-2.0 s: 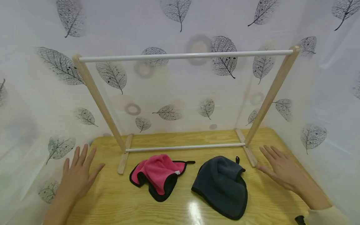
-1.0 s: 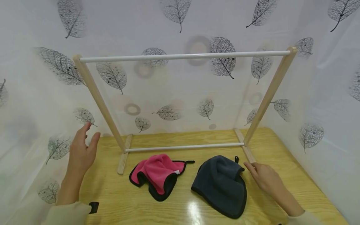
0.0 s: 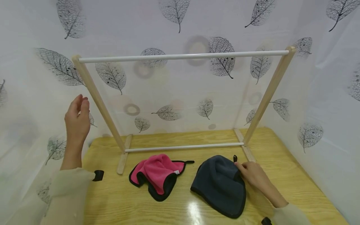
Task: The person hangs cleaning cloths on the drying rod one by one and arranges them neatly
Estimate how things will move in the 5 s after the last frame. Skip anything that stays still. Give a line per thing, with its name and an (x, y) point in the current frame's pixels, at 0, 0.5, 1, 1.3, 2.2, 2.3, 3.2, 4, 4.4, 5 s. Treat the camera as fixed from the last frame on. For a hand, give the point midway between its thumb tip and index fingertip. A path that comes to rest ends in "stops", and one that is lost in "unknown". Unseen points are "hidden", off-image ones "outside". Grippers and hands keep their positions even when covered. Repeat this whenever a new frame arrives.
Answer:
dark gray cleaning cloth: (220, 186) (219, 185) (219, 185) (219, 184) (222, 182) (224, 180) (235, 153) (238, 113) (240, 88) (238, 88)
left hand: (81, 97) (90, 88) (94, 83) (93, 80) (84, 65) stops
right hand: (239, 170) (236, 164) (235, 160) (235, 158) (237, 146) (236, 144) (241, 105) (250, 51) (250, 24) (245, 40)

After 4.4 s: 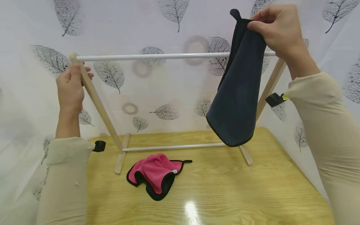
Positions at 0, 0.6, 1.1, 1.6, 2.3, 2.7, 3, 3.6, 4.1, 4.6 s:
left hand: (80, 62) (81, 62) (81, 62) (71, 58) (150, 59) (190, 70) (207, 69) (222, 64) (230, 62) (230, 65)
right hand: (249, 25) (244, 41) stops

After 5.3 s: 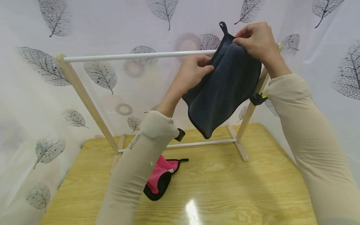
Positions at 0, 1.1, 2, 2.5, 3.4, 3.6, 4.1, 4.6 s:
dark gray cleaning cloth: (224, 85) (209, 83) (199, 72) (199, 73) (198, 75) (197, 75) (197, 77) (195, 74)
left hand: (213, 64) (170, 66) (154, 31) (158, 35) (154, 44) (154, 46) (156, 55) (153, 50)
right hand: (235, 39) (234, 39) (236, 39) (237, 39) (237, 39) (237, 38) (237, 39) (233, 49)

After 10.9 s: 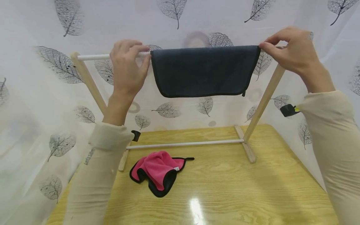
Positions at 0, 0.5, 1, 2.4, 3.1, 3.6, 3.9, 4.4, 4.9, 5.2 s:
dark gray cleaning cloth: (204, 71) (204, 71) (204, 71) (195, 72) (175, 73) (162, 73) (155, 73) (144, 74) (137, 75) (136, 75)
left hand: (149, 50) (148, 57) (152, 60) (145, 57) (126, 57) (111, 58) (104, 59) (91, 60) (84, 60) (83, 61)
right hand: (264, 45) (280, 42) (283, 44) (282, 48) stops

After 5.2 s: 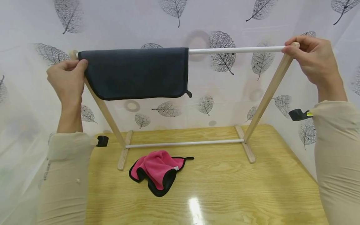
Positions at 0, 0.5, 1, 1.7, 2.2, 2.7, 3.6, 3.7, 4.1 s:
left hand: (82, 59) (81, 59) (70, 53) (80, 58) (82, 59) (82, 59) (82, 62) stops
right hand: (284, 48) (284, 48) (285, 48) (285, 47) (285, 46) (288, 44) (277, 67) (269, 73) (233, 107)

